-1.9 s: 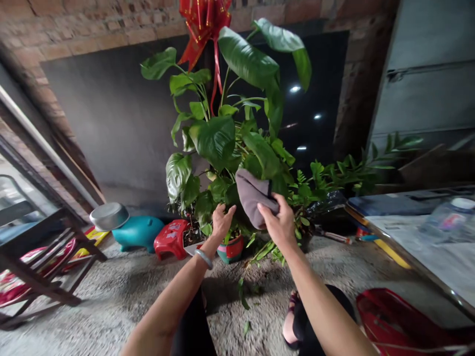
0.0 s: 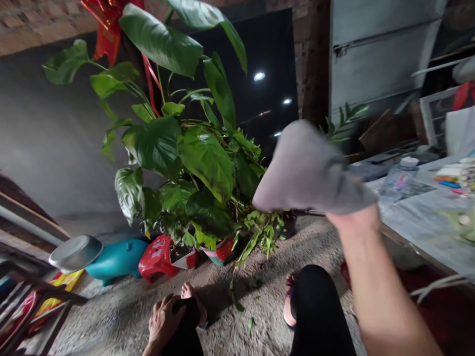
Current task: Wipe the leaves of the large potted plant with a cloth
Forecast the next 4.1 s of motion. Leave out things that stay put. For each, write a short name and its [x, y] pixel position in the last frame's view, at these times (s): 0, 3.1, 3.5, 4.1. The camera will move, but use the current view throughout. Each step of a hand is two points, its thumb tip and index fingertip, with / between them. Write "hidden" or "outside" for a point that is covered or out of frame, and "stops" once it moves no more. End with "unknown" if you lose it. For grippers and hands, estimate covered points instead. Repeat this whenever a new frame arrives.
grey cloth: [308, 173] [186, 261] [185, 268] [182, 248]
right hand: [335, 173]/[318, 170] [184, 255]/[197, 246] [184, 255]/[193, 252] [181, 248]/[192, 243]

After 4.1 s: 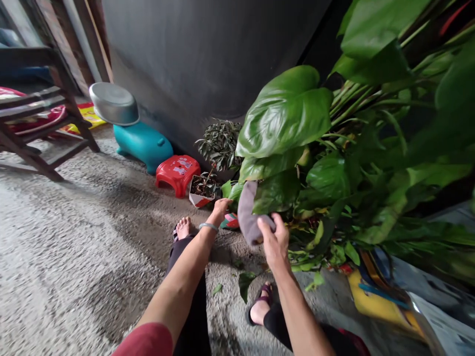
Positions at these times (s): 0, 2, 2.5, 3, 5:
grey cloth: [251, 214] [330, 299] [383, 313] hidden outside
right hand: [258, 218]/[259, 216] [369, 316]/[355, 289] [424, 295]/[414, 286] unknown

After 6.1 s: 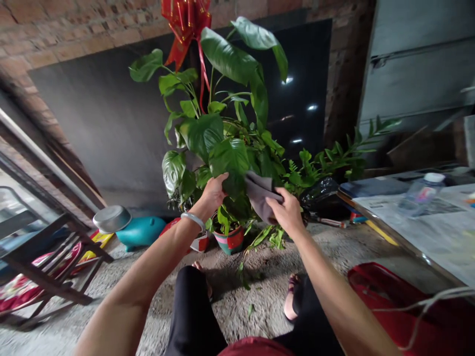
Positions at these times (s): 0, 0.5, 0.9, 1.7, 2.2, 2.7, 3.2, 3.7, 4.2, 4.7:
grey cloth: [262, 196] [256, 202] [318, 173] [288, 153] [268, 190] [237, 188] [251, 213] [216, 213] [210, 222] [200, 214]
left hand: [230, 172]/[228, 171] [227, 174]/[226, 174] [243, 190]/[244, 186] [257, 197]/[253, 192] [222, 205]/[220, 197] [235, 218]/[239, 211] [203, 197]/[203, 193] [203, 218]/[204, 211] [180, 209]/[184, 213] [195, 209]/[193, 210]
right hand: [267, 195]/[269, 189] [259, 201]/[259, 196] [334, 179]/[342, 177] [289, 164]/[291, 157] [271, 188]/[272, 181] [244, 195]/[245, 190] [258, 211]/[262, 205] [223, 204]/[229, 207] [211, 210]/[218, 208] [205, 202]/[213, 204]

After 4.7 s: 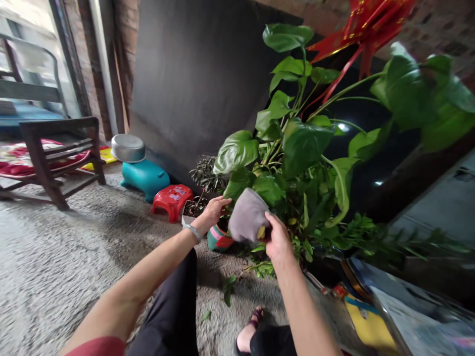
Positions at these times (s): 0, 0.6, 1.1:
grey cloth: [249, 217] [242, 204] [288, 170]
left hand: [233, 201]/[229, 200] [236, 209]/[234, 209] [215, 163]/[215, 166]
right hand: [265, 210]/[266, 215] [255, 203]/[252, 206] [311, 179]/[304, 178]

